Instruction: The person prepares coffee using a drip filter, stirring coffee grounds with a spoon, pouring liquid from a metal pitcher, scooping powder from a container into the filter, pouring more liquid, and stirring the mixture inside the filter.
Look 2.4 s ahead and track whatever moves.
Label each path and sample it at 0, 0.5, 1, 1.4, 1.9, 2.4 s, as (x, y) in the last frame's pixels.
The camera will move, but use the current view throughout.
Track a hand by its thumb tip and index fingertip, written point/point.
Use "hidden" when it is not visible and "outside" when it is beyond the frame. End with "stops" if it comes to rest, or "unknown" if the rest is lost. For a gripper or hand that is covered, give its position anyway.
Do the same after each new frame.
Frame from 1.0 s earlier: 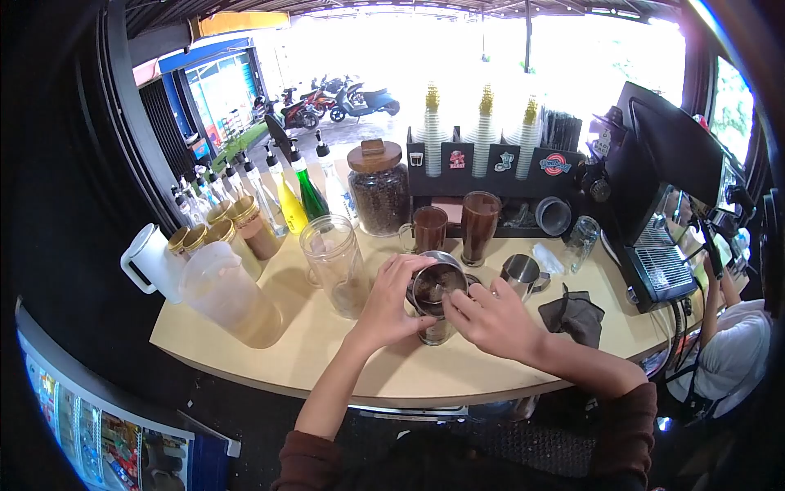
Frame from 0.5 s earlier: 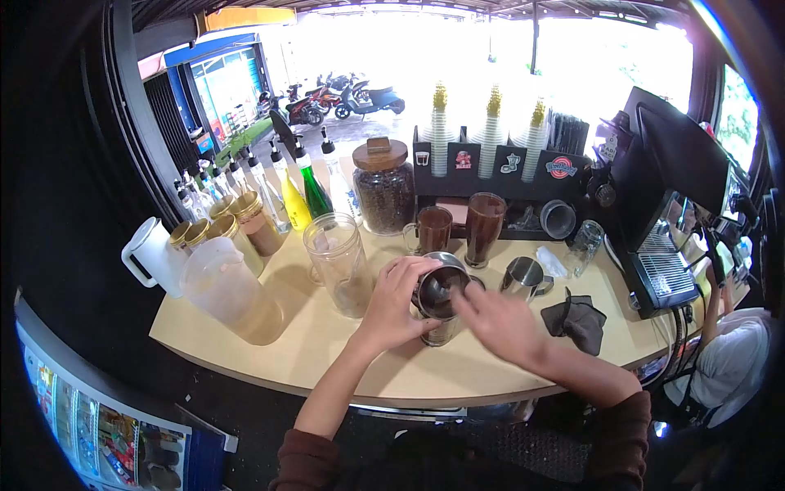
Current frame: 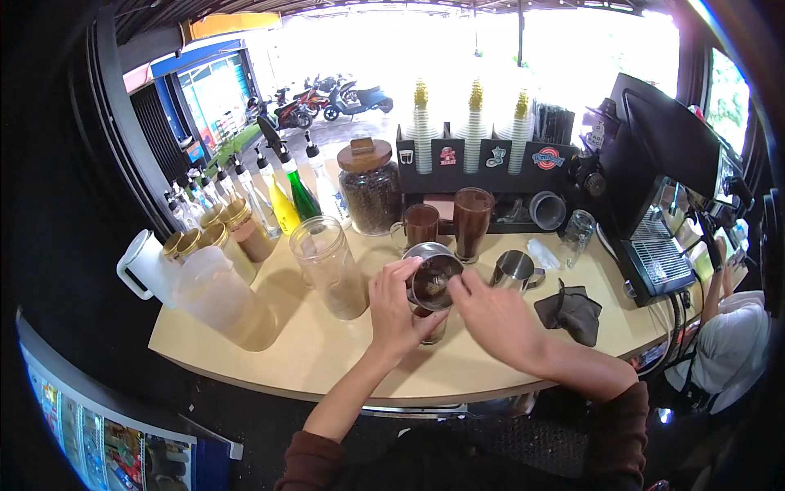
metal spoon: (442, 286) (443, 284) (440, 287) (438, 285) (433, 293) (454, 299)
left hand: (444, 308)/(419, 259) (448, 309)/(418, 258) (443, 310)/(414, 258) (440, 308)/(411, 265) (439, 311)/(410, 264) (419, 320)/(399, 272)
right hand: (469, 301)/(465, 285) (475, 295)/(463, 271) (473, 294)/(464, 275) (454, 280)/(455, 273) (469, 312)/(440, 299) (479, 322)/(478, 275)

